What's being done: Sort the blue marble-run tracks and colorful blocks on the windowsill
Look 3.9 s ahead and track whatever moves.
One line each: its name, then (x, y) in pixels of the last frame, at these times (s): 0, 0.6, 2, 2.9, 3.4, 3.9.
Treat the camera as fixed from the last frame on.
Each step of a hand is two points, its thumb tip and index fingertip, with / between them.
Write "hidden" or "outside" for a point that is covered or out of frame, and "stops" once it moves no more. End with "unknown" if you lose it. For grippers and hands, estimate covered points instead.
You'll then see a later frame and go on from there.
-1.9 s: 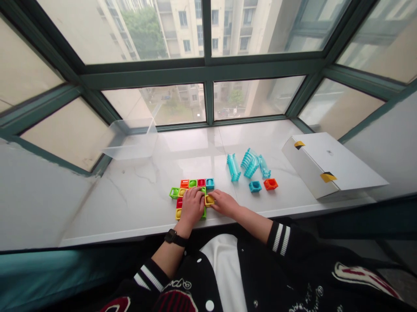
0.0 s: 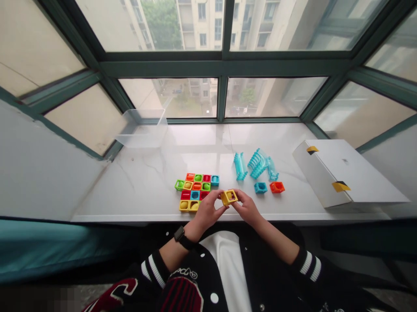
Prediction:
yellow block: (229, 198) (231, 195) (244, 188) stops
left hand: (227, 206)/(225, 193) (228, 202)/(227, 190) (210, 191)/(211, 183) stops
right hand: (230, 200)/(228, 192) (227, 200)/(230, 187) (243, 199)/(242, 186) (241, 198)/(241, 185) (242, 197)/(244, 183) (247, 194)/(243, 185)

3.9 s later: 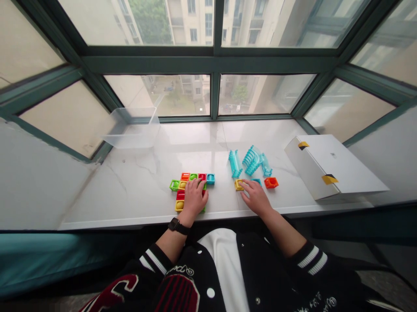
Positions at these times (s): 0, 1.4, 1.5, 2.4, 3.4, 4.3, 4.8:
blue block: (210, 179) (212, 183) (212, 184) (227, 196) (226, 196) (262, 180) (258, 180)
left hand: (206, 190)/(207, 182) (207, 191)/(209, 182) (207, 191)/(208, 182) (218, 204)/(216, 186) (226, 200)/(222, 194) (203, 189)/(203, 182) (203, 189)/(203, 182)
right hand: (243, 191)/(239, 183) (213, 185)/(211, 176) (213, 188)/(212, 179) (233, 201)/(230, 186) (223, 202)/(223, 186) (260, 184)/(262, 172) (255, 186)/(256, 174)

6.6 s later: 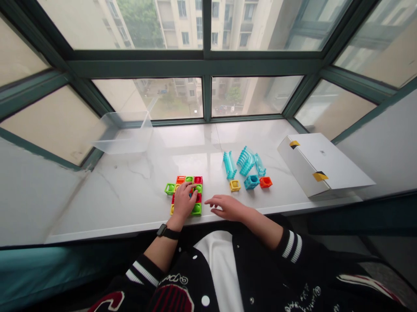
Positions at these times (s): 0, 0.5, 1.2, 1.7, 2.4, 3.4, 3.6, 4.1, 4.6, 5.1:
green block: (197, 210) (203, 209) (218, 202) (220, 201) (220, 196) (222, 197) (227, 197) (244, 200) (239, 202) (239, 203)
red block: (199, 198) (200, 198) (208, 194) (208, 197) stops
left hand: (196, 190)/(197, 187) (197, 192)/(198, 192) (201, 196)/(204, 187) (206, 200)/(206, 197) (217, 204)/(215, 190) (220, 204)/(218, 193) (217, 202)/(217, 191) (196, 193)/(197, 187) stops
right hand: (213, 210)/(206, 205) (210, 215)/(205, 212) (222, 206)/(221, 204) (222, 206)/(224, 202) (226, 195)/(223, 189) (222, 202)/(220, 188) (227, 201)/(227, 188) (241, 204)/(240, 193) (240, 203)/(236, 195) (239, 203)/(235, 195)

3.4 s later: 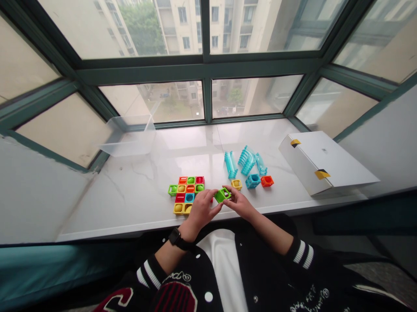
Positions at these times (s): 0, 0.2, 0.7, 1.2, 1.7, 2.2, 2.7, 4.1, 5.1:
green block: (223, 195) (228, 195) (245, 199) (240, 201) stops
red block: (209, 196) (209, 196) (209, 196) (209, 196) (209, 196) (209, 196) (207, 197) (220, 196) (226, 199)
left hand: (222, 202)/(220, 192) (218, 200)/(219, 190) (198, 192)/(199, 186) (199, 193)/(200, 187) (199, 193)/(200, 187) (198, 193)/(201, 190) (199, 194)/(201, 192) (223, 201)/(218, 189) (226, 203)/(224, 195)
right hand: (223, 201)/(222, 187) (228, 200)/(228, 187) (242, 203)/(242, 192) (241, 202)/(238, 195) (241, 202)/(237, 194) (240, 196)/(235, 190) (209, 202)/(205, 192) (225, 201)/(220, 189) (223, 206)/(223, 189)

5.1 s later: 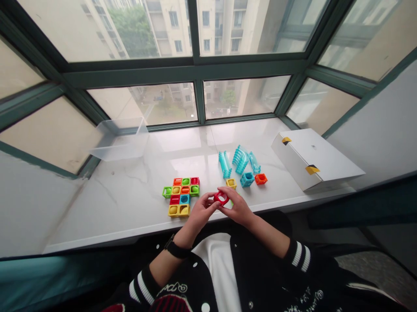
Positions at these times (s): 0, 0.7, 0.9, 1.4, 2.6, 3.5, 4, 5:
red block: (221, 198) (243, 192) (254, 190) (252, 196) (251, 197) (254, 195) stops
yellow block: (184, 210) (184, 210) (184, 210) (184, 210) (184, 210) (193, 209) (198, 211) (209, 200)
left hand: (220, 203)/(218, 195) (210, 203)/(209, 196) (198, 200)/(198, 194) (186, 196)/(185, 192) (179, 204)/(184, 199) (187, 207)/(194, 200) (189, 208)/(194, 201) (212, 208)/(206, 192)
right hand: (218, 206)/(217, 188) (241, 202)/(244, 183) (252, 198)/(256, 182) (250, 200)/(250, 188) (243, 197)/(240, 190) (200, 214)/(193, 209) (205, 210)/(197, 209) (219, 205)/(211, 197)

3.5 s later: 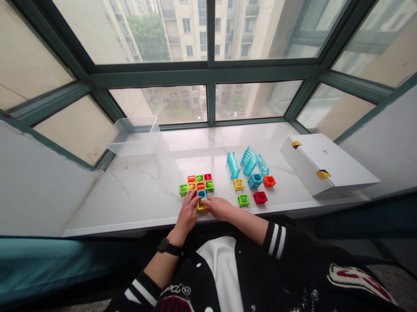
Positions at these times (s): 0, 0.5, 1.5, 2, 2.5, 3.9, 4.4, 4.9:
yellow block: (201, 205) (207, 207) (219, 195) (222, 196) (228, 196) (239, 180) stops
left hand: (195, 204)/(202, 198) (197, 204)/(202, 199) (221, 205)/(216, 189) (223, 205)/(218, 188) (224, 203)/(220, 184) (235, 188)/(236, 182) stops
right hand: (207, 211)/(201, 206) (212, 208)/(205, 206) (228, 203)/(221, 194) (229, 203)/(228, 192) (227, 202)/(227, 186) (239, 185)/(240, 173) stops

